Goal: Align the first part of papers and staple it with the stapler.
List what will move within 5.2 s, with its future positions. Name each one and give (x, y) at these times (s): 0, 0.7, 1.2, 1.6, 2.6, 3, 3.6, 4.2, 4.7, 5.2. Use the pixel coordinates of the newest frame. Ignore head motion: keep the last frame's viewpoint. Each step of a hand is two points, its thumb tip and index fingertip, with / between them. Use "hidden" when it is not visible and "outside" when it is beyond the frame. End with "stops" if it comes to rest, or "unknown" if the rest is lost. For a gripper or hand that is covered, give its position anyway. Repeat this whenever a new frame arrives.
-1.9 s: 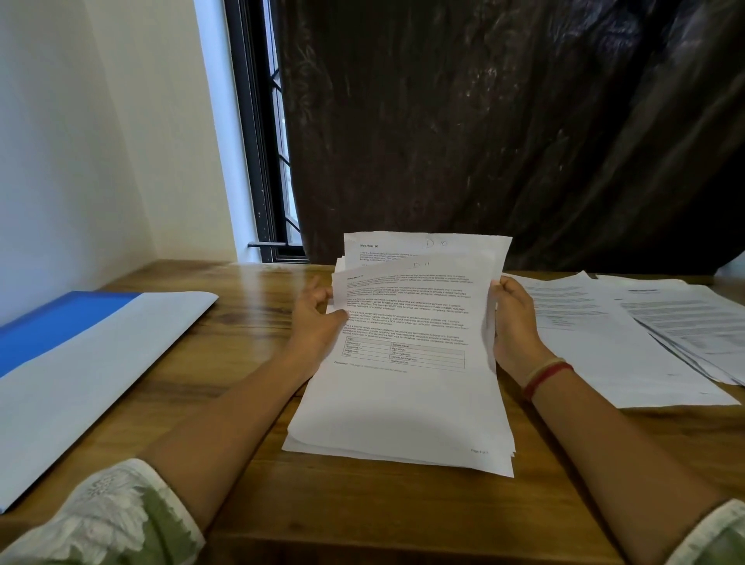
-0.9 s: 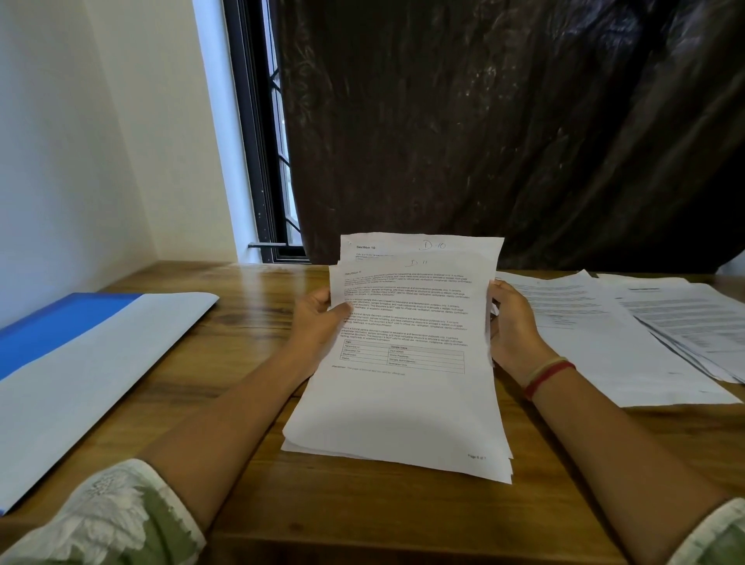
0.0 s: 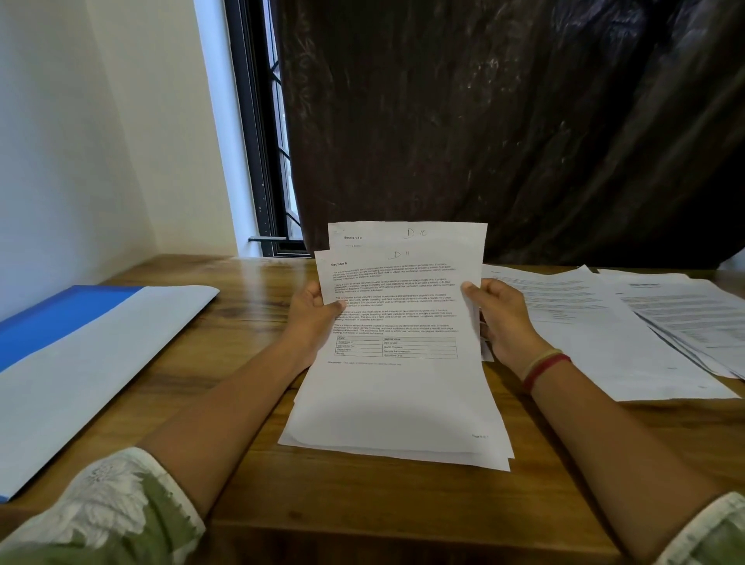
stack of printed white papers: (398, 344) (401, 348) (399, 346) (399, 351) (406, 355) stops
left hand: (345, 310)/(343, 289) (343, 313)/(325, 293) (341, 308)/(321, 293) (342, 308)/(350, 299) (341, 309)/(344, 295) (346, 310)/(341, 296) (356, 307)/(349, 289) (354, 301)/(349, 281) stops
right hand: (461, 281)/(462, 289) (521, 236)/(517, 231) (502, 301)/(499, 278) (607, 168)/(627, 156) (481, 269)/(475, 295) (458, 292)/(469, 280) (468, 280)/(472, 290) (477, 272)/(488, 269) (472, 268)/(466, 271) (467, 265)/(466, 277)

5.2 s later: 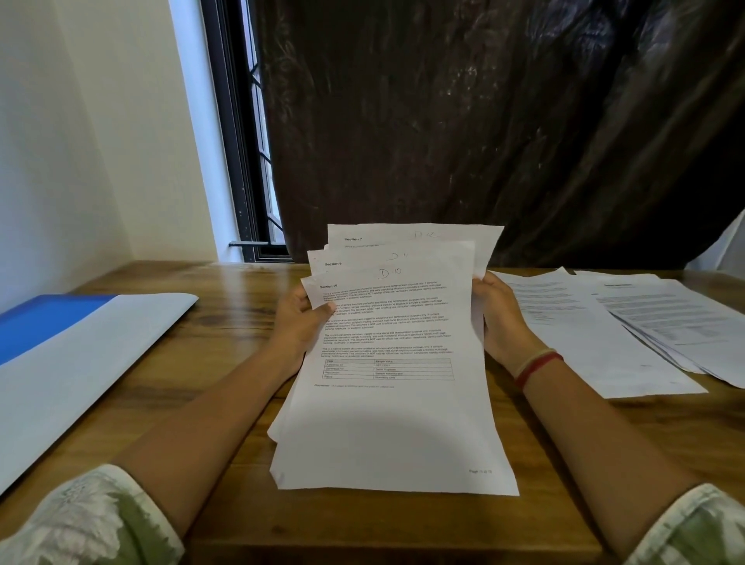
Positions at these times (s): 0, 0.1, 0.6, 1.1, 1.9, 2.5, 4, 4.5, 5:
left hand: (336, 307)/(331, 287) (336, 307)/(332, 288) (333, 304)/(332, 288) (332, 302)/(330, 285) (333, 309)/(329, 291) (333, 308)/(324, 302) (337, 301)/(341, 290) (338, 302)/(341, 290) (339, 306)/(340, 297)
right hand: (449, 269)/(449, 280) (449, 271)/(449, 280) (453, 270)/(446, 279) (451, 283)/(448, 286) (455, 277)/(448, 283) (484, 259)/(449, 268) (475, 268)/(479, 264) (459, 259)/(459, 274) (482, 245)/(452, 254)

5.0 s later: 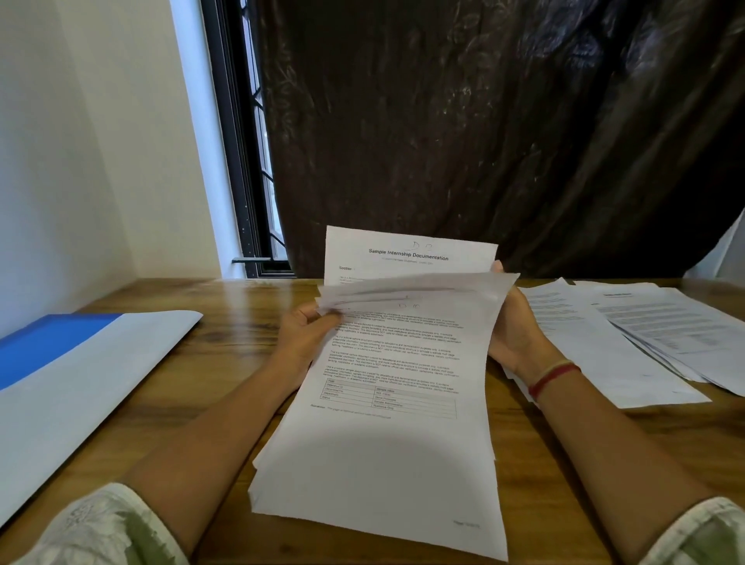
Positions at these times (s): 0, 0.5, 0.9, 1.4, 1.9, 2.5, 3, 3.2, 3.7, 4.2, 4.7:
stack of printed white papers: (393, 389) (395, 391) (395, 392) (393, 390) (393, 371) (399, 373) (403, 369) (400, 368) (404, 374) stops
left hand: (342, 320)/(343, 311) (344, 325)/(347, 315) (345, 325)/(348, 319) (343, 324)/(345, 316) (334, 319)/(336, 308) (337, 315)/(316, 281) (338, 317)/(321, 285) (335, 319)/(320, 291) (345, 321)/(335, 316) (341, 323)/(336, 322) (342, 324)/(332, 296)
right hand: (481, 260)/(452, 268) (482, 253)/(468, 259) (491, 249)/(475, 251) (486, 256)/(465, 265) (437, 301)/(470, 265) (448, 293)/(469, 267) (460, 278)/(459, 275) (461, 278)/(458, 277) (465, 269)/(462, 269) (453, 295)/(465, 282) (459, 304)/(455, 301)

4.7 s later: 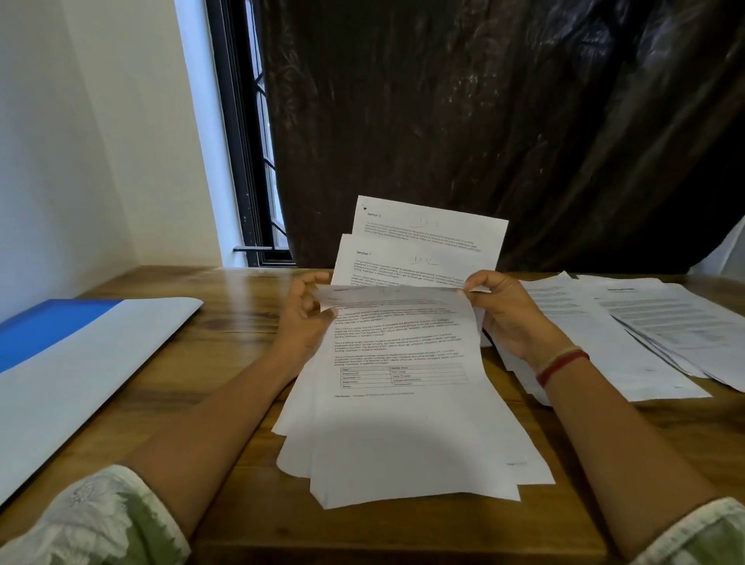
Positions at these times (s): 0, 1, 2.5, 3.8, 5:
stack of printed white papers: (405, 366) (407, 367) (398, 374) (381, 372) (394, 258)
left hand: (342, 314)/(332, 285) (345, 318)/(342, 313) (345, 317)/(346, 311) (328, 299)/(328, 296) (335, 266)/(335, 243)
right hand: (460, 294)/(456, 292) (487, 255)/(478, 252) (465, 274)/(476, 254) (487, 251)/(441, 274) (447, 251)/(459, 227)

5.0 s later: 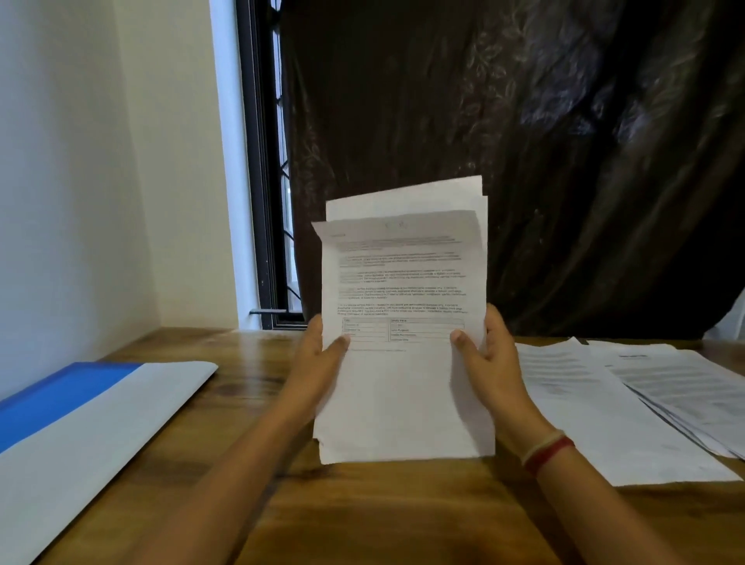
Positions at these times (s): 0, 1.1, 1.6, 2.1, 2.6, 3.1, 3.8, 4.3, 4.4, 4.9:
stack of printed white papers: (403, 328) hidden (401, 361) (406, 358) (408, 359) (435, 392) (406, 432) (394, 440) (394, 438) (396, 447)

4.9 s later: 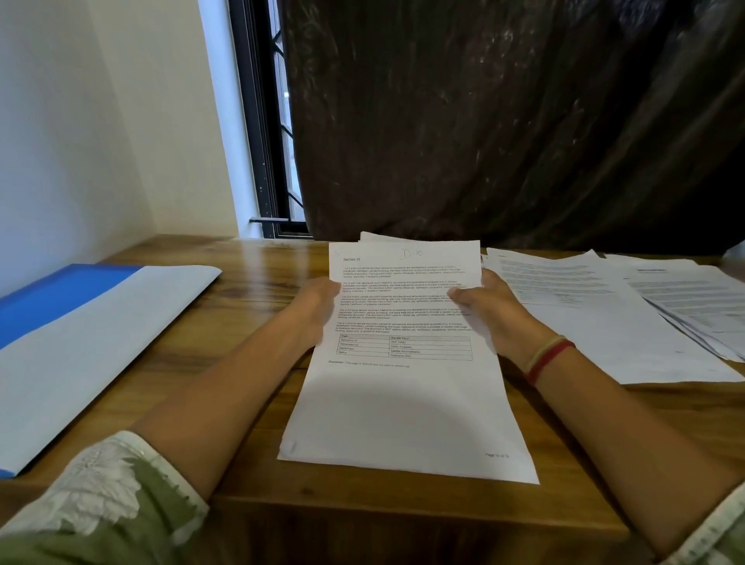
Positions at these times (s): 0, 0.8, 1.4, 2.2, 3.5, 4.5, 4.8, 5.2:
stack of printed white papers: (405, 347) (434, 402) (433, 407) (432, 411) (676, 437) (499, 404) (435, 396) (445, 408)
small blue stapler: hidden hidden hidden hidden outside (584, 244) (475, 248) (441, 260)
left hand: (339, 288)/(358, 291) (394, 304)/(411, 310) (397, 299)/(409, 308) (404, 300)/(407, 306) (692, 314)/(682, 320) (475, 285)/(471, 286) (405, 297)/(402, 300) (414, 301)/(417, 308)
right hand: (442, 289)/(444, 273) (424, 278)/(416, 276) (427, 282)/(421, 291) (424, 280)/(421, 288) outside (601, 232)/(572, 240) (464, 248)/(462, 248) (428, 260)/(439, 254)

